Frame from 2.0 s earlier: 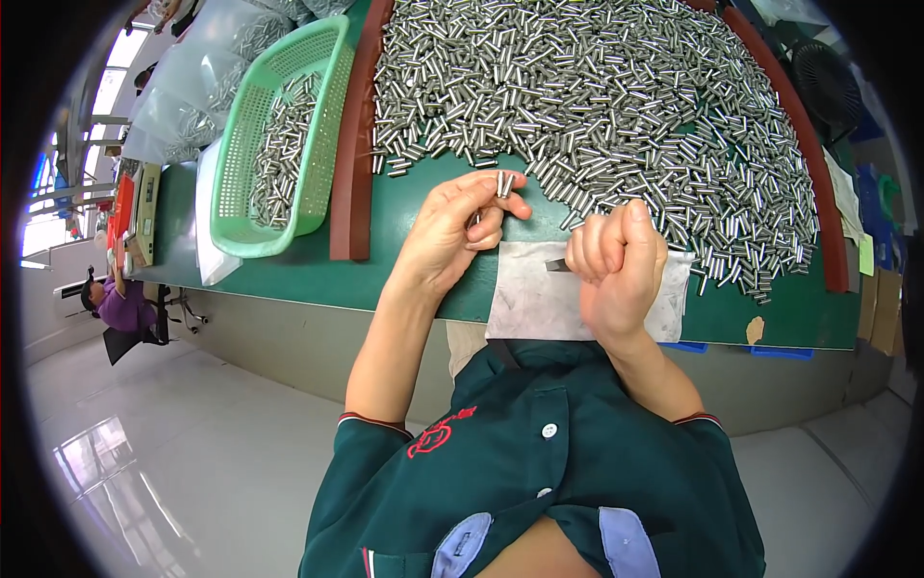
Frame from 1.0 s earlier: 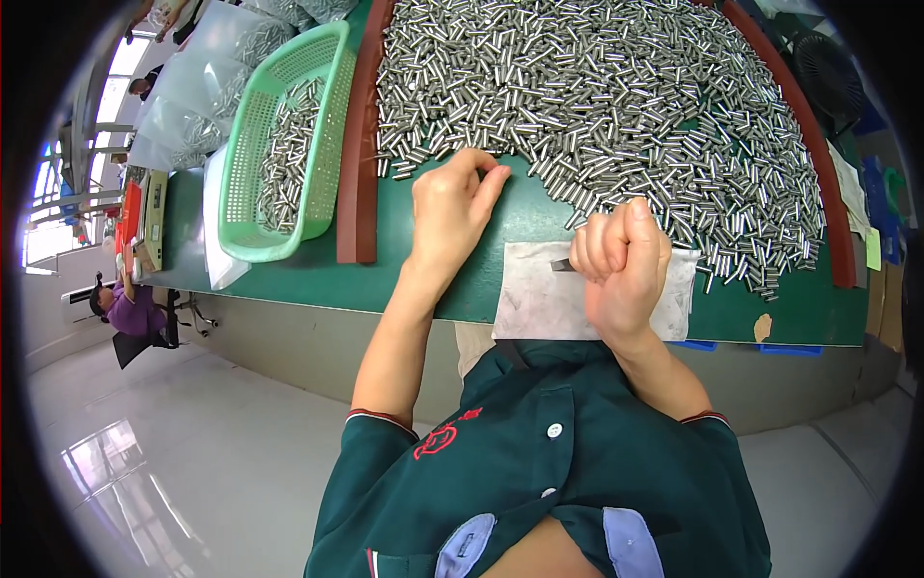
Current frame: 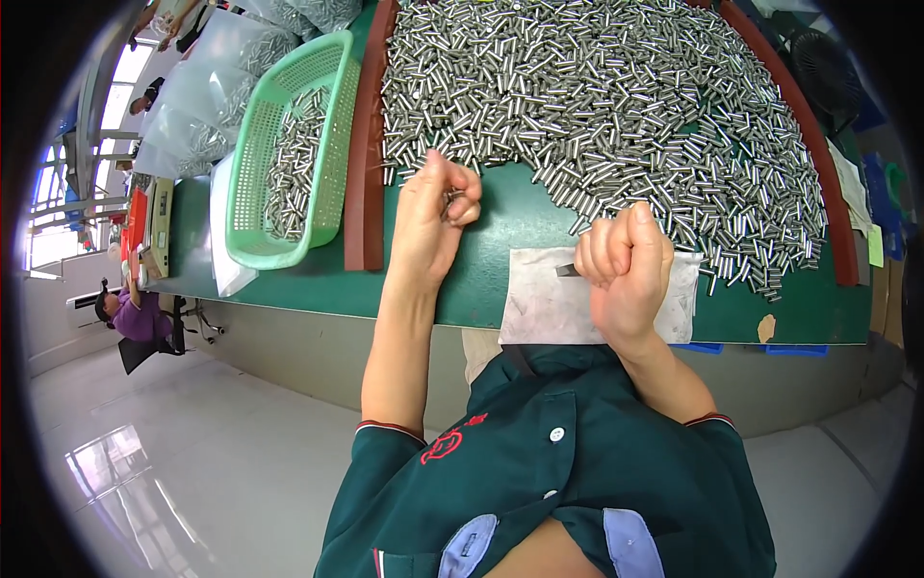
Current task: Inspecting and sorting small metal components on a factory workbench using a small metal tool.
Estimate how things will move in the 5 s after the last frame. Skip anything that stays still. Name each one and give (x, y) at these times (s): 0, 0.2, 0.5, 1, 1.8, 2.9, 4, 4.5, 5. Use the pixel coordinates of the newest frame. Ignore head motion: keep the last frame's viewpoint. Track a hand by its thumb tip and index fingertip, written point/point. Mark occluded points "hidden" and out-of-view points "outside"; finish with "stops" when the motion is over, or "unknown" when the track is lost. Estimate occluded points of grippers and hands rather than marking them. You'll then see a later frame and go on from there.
handful of steel pins: (452, 197) (478, 188) (506, 180) (452, 201) (443, 209) (480, 200) hidden (455, 198) (468, 191)
left hand: (437, 156)/(462, 181) (494, 154)/(471, 158) (502, 186)/(494, 183) (484, 186)/(482, 180) (473, 188)/(471, 185) (466, 194)/(488, 187) (482, 188)/(477, 187) (490, 186)/(488, 173) (465, 173)/(476, 182)

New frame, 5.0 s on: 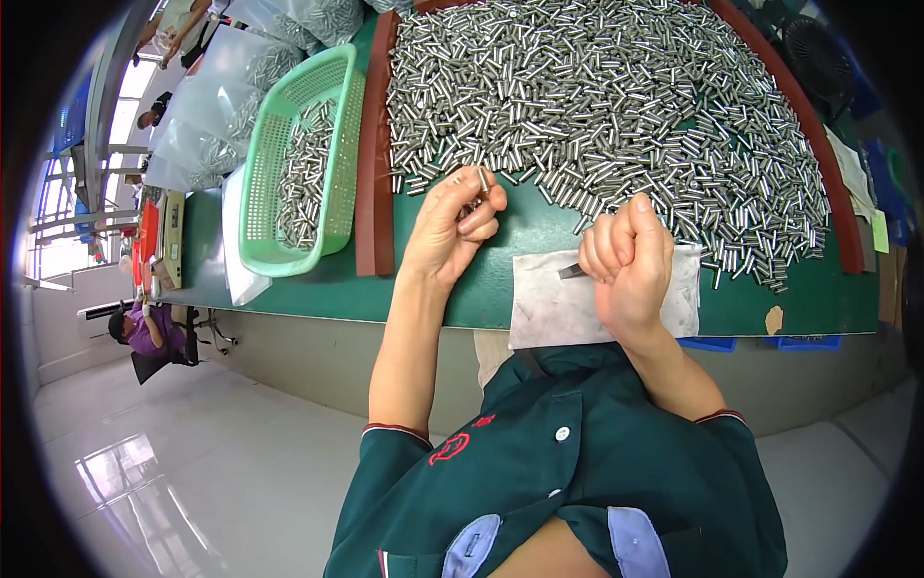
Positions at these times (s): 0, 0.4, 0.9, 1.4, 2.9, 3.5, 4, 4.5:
left hand: (470, 177)/(482, 186) (456, 179)/(505, 178) (320, 173)/(342, 173) (397, 192)/(397, 184) (479, 193)/(475, 195) (482, 205)/(482, 197) (481, 203)/(480, 198) (489, 192)/(485, 185)

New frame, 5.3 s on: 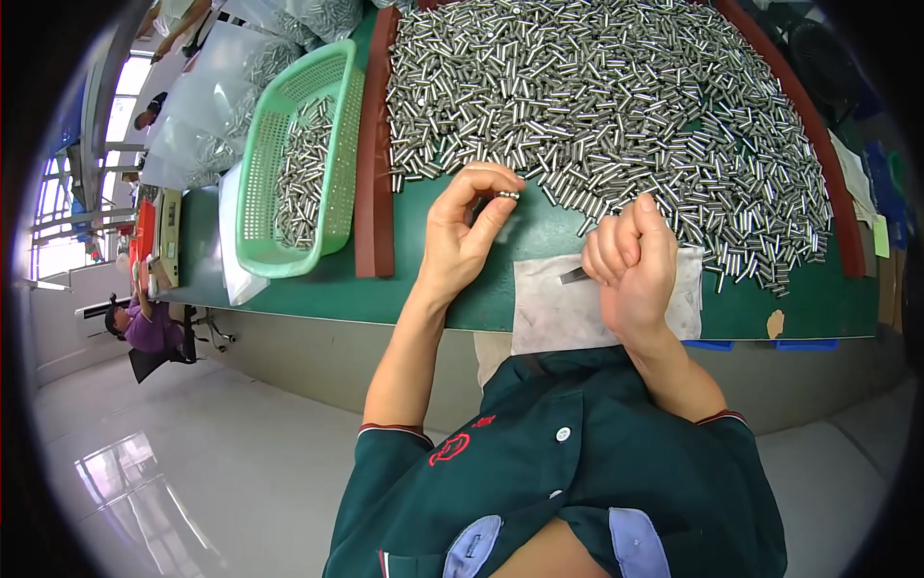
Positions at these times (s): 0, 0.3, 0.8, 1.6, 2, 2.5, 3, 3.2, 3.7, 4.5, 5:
small flat metal blade tool: (573, 275) (573, 277) (573, 280) (587, 271) (601, 283) (606, 286) (602, 285) (601, 285) hidden hidden (590, 284)
small bunch of steel pins: (507, 195) (505, 193) (506, 197) (556, 285) (568, 287) (573, 285) (572, 285) (571, 285) (566, 275) (550, 254) (540, 240)
left hand: (508, 202)/(510, 193) (506, 201)/(508, 193) (506, 203)/(510, 195) (543, 295)/(549, 280) (562, 297)/(563, 284) (561, 291)/(561, 285) unknown

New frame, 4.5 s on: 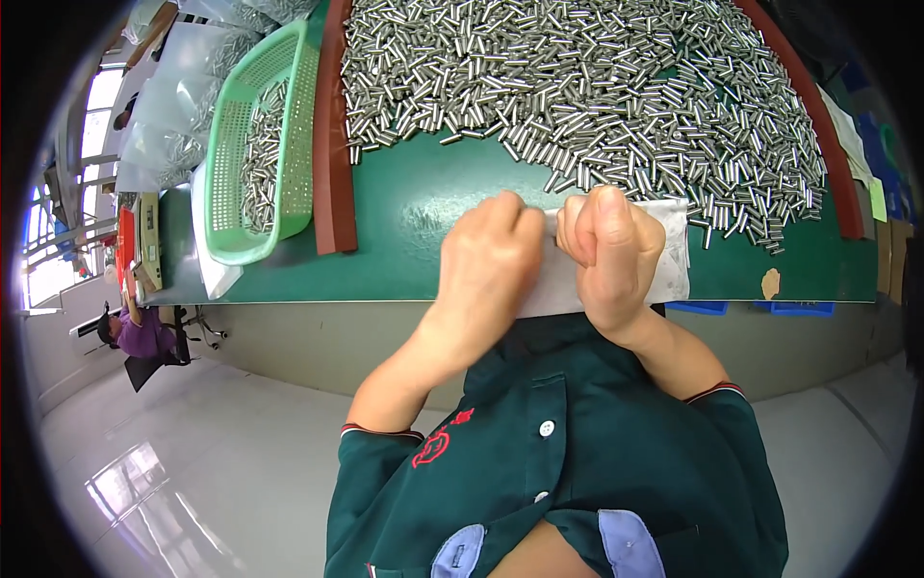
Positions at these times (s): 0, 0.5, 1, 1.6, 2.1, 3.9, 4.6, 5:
small bunch of steel pins: (516, 213) (503, 198) (424, 168) (438, 155) (452, 143) (462, 154) (455, 145) (451, 140)
left hand: (522, 247)/(525, 235) (485, 189)/(515, 186) (459, 152)/(455, 156) (457, 146)/(444, 149) (443, 149)/(444, 138) (453, 151)/(469, 142) (459, 145)/(452, 145) (441, 143)/(448, 138)
right hand: (604, 193)/(591, 253) (615, 188)/(603, 245) (623, 180)/(608, 241) (625, 166)/(614, 233) (633, 162)/(618, 230) unknown

